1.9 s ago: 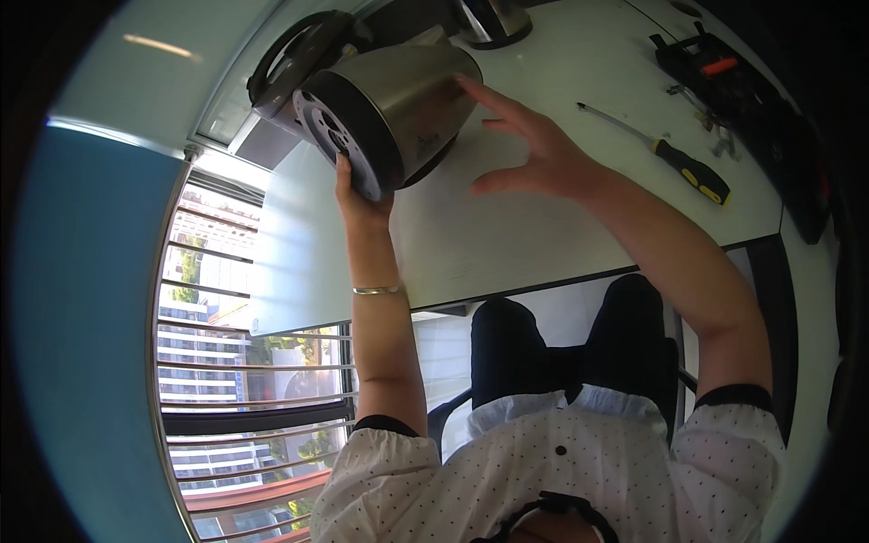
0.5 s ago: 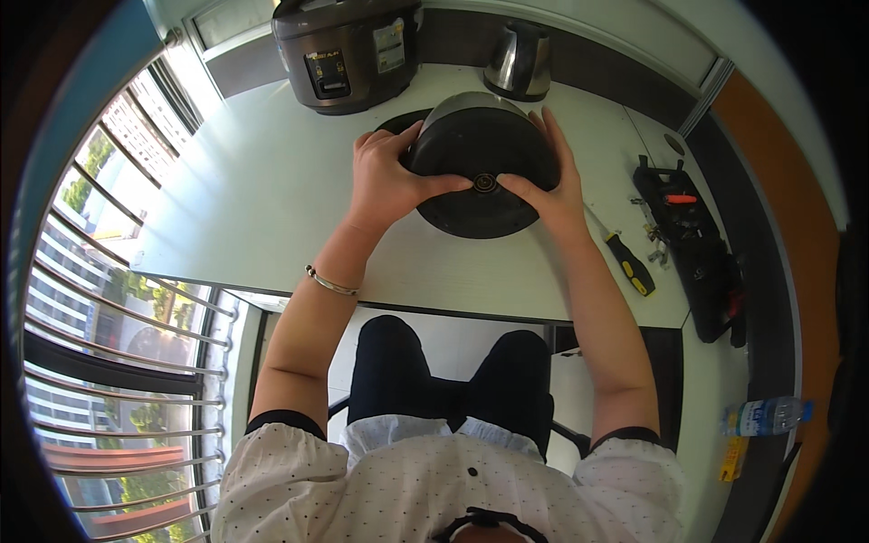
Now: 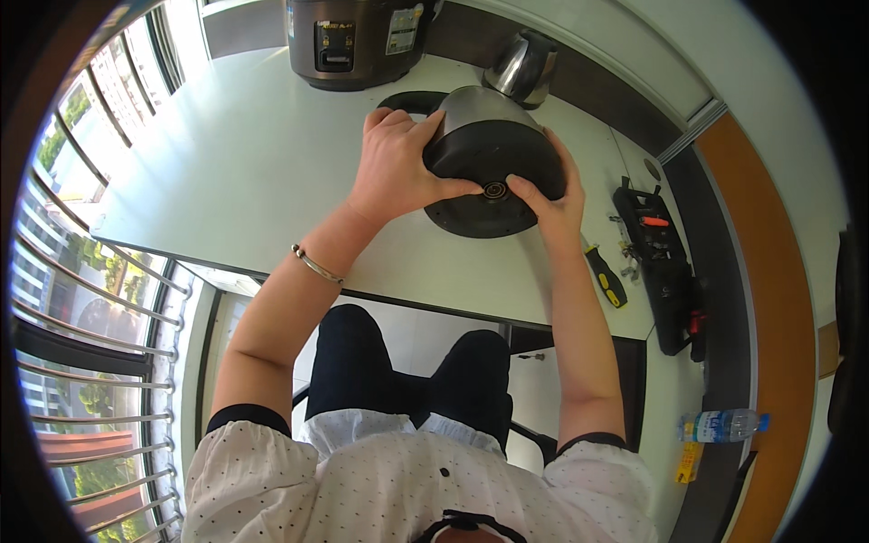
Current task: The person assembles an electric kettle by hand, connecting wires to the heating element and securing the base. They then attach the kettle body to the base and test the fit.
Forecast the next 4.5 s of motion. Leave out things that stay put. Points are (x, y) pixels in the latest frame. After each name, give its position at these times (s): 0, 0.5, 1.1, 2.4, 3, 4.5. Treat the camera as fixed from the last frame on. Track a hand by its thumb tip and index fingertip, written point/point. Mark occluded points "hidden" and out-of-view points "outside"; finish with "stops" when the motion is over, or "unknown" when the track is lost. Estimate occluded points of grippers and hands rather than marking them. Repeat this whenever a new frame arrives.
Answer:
steel electric kettle with black base and handle: (490, 159) (489, 158) (493, 156) (507, 155) stops
left hand: (470, 191)/(447, 114) (443, 197)/(461, 101) (449, 198)/(462, 117) (444, 167)/(467, 124) (448, 169)/(465, 119) (448, 164)/(443, 127)
right hand: (506, 181)/(544, 130) (518, 175)/(553, 133) (529, 174)/(560, 136) (545, 167)/(562, 146) (549, 164)/(562, 146) (562, 158)/(560, 150)

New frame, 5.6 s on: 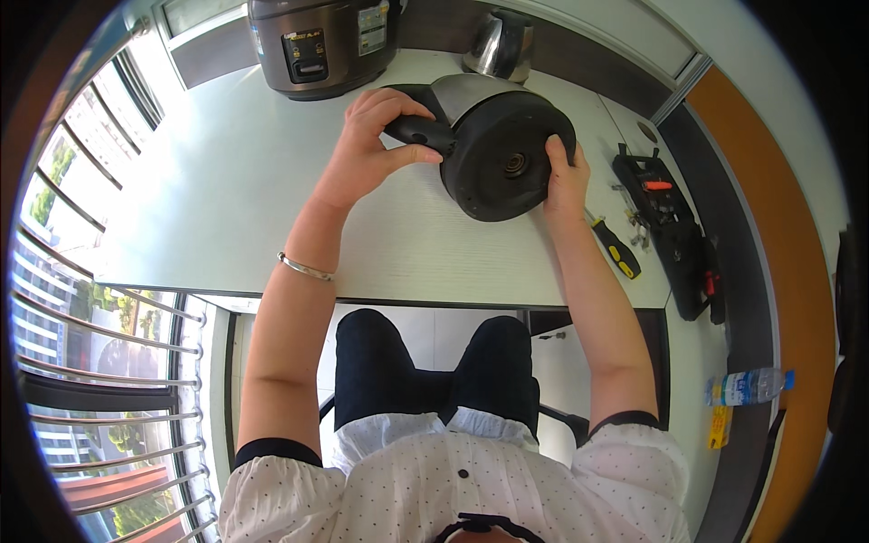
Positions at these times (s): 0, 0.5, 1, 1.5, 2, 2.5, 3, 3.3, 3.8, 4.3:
steel electric kettle with black base and handle: (501, 144) (502, 144) (500, 144) (501, 141) (499, 139) (500, 136) (497, 135) (494, 133) (487, 133) (485, 138)
left hand: (435, 159)/(425, 121) (438, 159)/(428, 120) (434, 159)/(424, 121) (454, 184)/(435, 122) (460, 169)/(430, 119) (467, 160)/(408, 79) (492, 177)/(435, 108) (480, 168)/(434, 99) (474, 158)/(445, 116) (468, 149)/(440, 105)

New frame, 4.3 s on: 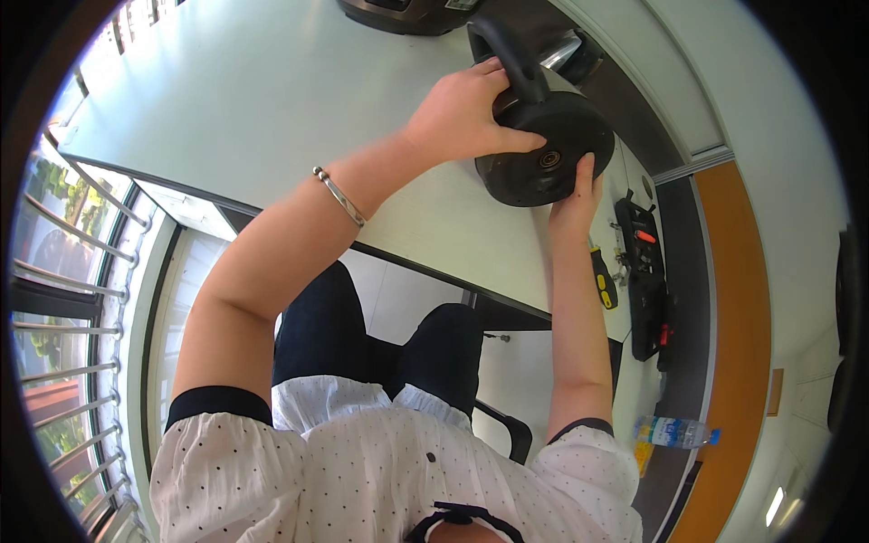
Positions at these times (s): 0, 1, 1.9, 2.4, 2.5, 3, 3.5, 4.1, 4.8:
steel electric kettle with black base and handle: (539, 137) (540, 135) (521, 133) (512, 128) (509, 124) (497, 109) (495, 106) (508, 115) (523, 130)
left hand: (534, 142)/(520, 90) (534, 153)/(520, 96) (513, 130)/(492, 70) (501, 117)/(484, 61) (494, 112)/(478, 58) (469, 89)/(462, 52) (448, 82)/(446, 51) (474, 94)/(463, 70) (509, 117)/(486, 82)
right hand: (590, 153)/(585, 138) (577, 156)/(574, 141) (552, 146)/(566, 130) (533, 149)/(562, 127) (526, 153)/(562, 125) (503, 176)/(559, 122) (488, 182)/(561, 132) (529, 164)/(584, 133) (559, 160)/(584, 134)

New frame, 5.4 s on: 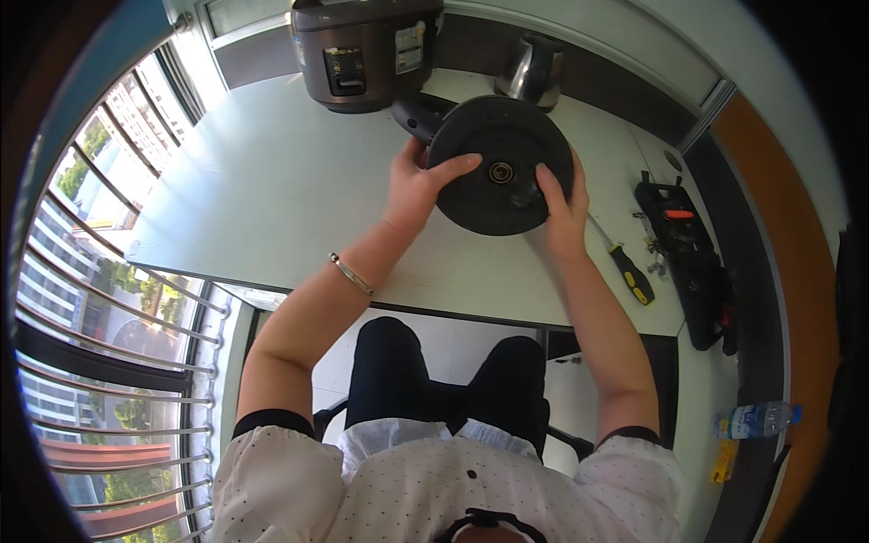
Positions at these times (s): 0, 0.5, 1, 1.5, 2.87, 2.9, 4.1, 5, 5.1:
left hand: (477, 158)/(452, 130) (469, 155)/(458, 134) (473, 153)/(459, 134) (477, 156)/(455, 126) (456, 148)/(439, 131) (456, 148)/(439, 131) (453, 149)/(438, 111) stops

